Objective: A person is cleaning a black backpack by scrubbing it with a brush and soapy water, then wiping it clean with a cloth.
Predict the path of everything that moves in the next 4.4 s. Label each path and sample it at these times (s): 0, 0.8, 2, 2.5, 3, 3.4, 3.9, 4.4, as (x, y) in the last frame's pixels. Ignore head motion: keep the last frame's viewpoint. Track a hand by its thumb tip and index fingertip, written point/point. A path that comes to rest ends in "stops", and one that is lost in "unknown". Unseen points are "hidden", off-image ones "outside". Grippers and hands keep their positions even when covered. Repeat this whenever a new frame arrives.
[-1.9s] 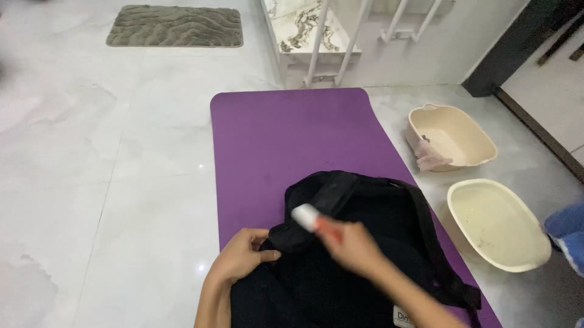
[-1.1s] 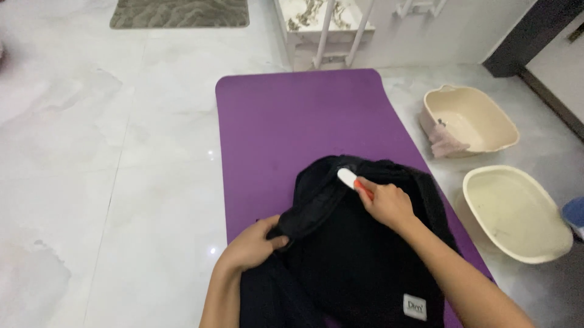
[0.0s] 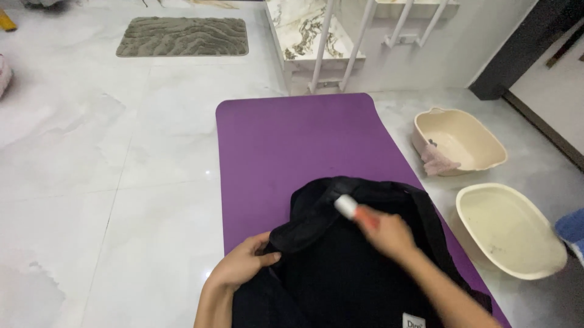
black backpack: (360, 262) (359, 260) (371, 273) (356, 270) (363, 269) (362, 272) (370, 271) (360, 260)
white and orange scrub brush: (357, 213) (313, 224) (518, 299) (526, 291) (514, 293) (514, 295) (502, 285) (352, 208)
left hand: (273, 261)/(287, 238) (276, 266)/(295, 247) (279, 238)/(271, 243) (277, 211)/(231, 196) (319, 227)/(314, 195) (312, 178)/(303, 198) (309, 189)/(302, 189) (300, 256)/(295, 231)
right hand: (352, 222)/(356, 215) (318, 229)/(316, 223) (513, 311)/(517, 298) (528, 303)/(523, 290) (511, 303)/(511, 293) (515, 307)/(509, 296) (513, 293)/(497, 289) (350, 217)/(351, 211)

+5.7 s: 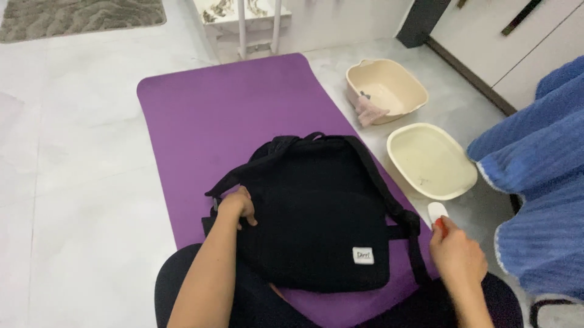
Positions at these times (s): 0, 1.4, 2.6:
white and orange scrub brush: (440, 220) (464, 282) (412, 261)
right hand: (437, 230)/(444, 222) (460, 304)/(467, 290) (441, 254)/(433, 248)

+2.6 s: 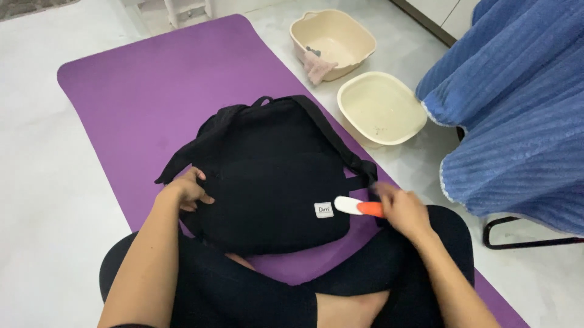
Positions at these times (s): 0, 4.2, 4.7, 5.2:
white and orange scrub brush: (359, 207) (248, 211) (244, 204) (259, 149)
right hand: (381, 196)/(377, 191) (250, 227)/(244, 219) (253, 209)/(256, 202) (262, 159)/(266, 148)

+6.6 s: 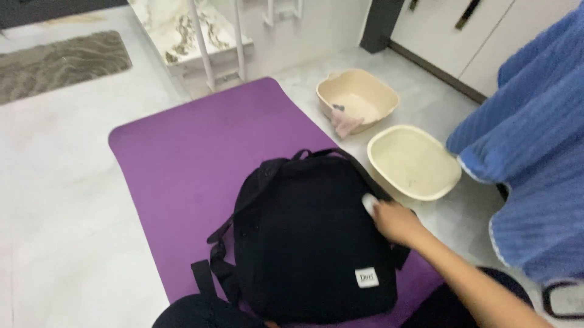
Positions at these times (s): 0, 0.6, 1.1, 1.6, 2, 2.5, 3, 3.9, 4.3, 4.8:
black backpack: (313, 237) (317, 233) (311, 221) (303, 151) (296, 189) (295, 211) (295, 212) (292, 204) (295, 203) (289, 202)
white and orange scrub brush: (374, 208) (416, 222) (410, 218) (413, 211) (413, 215) (391, 243) (374, 200) (344, 139) (380, 130) (356, 136)
left hand: (560, 208)/(489, 142) (261, 164)/(259, 156) (304, 177)/(289, 166) (291, 86)/(274, 86) (336, 235)/(313, 212) (316, 309)/(287, 309) (289, 236)/(265, 212) (270, 287)/(288, 285) (280, 286)/(288, 282) (270, 285)/(281, 270)
right hand: (374, 213)/(377, 214) (416, 233)/(416, 227) (408, 226)/(408, 222) (404, 223)/(414, 215) (409, 227)/(413, 229) (390, 231)/(374, 237) (367, 215)/(380, 201) (367, 140)/(362, 139) (379, 141)/(383, 132) (357, 146)/(354, 141)

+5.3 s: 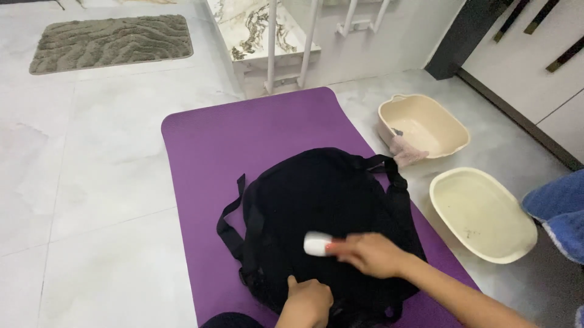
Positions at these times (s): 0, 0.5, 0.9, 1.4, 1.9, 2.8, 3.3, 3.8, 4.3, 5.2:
black backpack: (328, 235) (333, 236) (336, 239) (330, 243) (335, 239) (413, 262) (378, 253) (453, 273) (379, 242) (356, 241)
white and orange scrub brush: (328, 245) (337, 215) (310, 244) (352, 174) (396, 180) (484, 287) (501, 292) (485, 287) (477, 277) (456, 280)
left hand: (312, 320)/(320, 320) (328, 306)/(323, 313) (331, 313)/(327, 318) (323, 327)/(319, 322) (310, 314)/(319, 320) (375, 198)/(368, 189) (424, 250)/(415, 244) (423, 117)/(427, 107) (340, 205)/(322, 213) (303, 249)/(287, 228)
right hand: (345, 259)/(329, 251) (354, 234)/(337, 224) (329, 261)/(320, 255) (352, 182)/(365, 185) (389, 191)/(399, 187) (461, 297)/(472, 297) (475, 298)/(485, 300) (464, 294)/(472, 296) (455, 285)/(466, 286) (446, 302)/(455, 282)

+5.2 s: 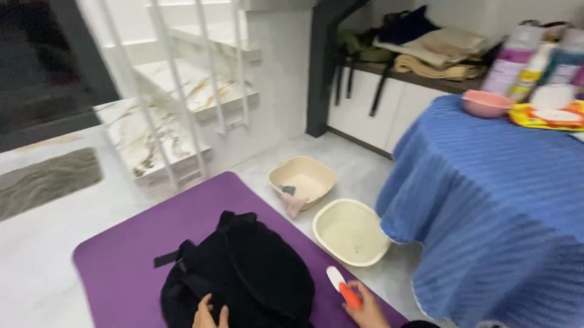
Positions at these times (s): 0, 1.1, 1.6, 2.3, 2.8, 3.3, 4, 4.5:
black backpack: (237, 282) (277, 210) stops
white and orange scrub brush: (343, 287) outside outside hidden hidden hidden hidden hidden
pink cloth: (293, 204) (293, 204) (293, 204) (293, 204) (308, 201) (319, 171) (301, 203) (277, 257)
right hand: (348, 309)/(349, 289) outside (509, 131)/(506, 125) (402, 191)/(393, 184) (406, 188)/(394, 186) (401, 186)/(392, 181) (351, 170)/(339, 179) (313, 207)/(296, 213)

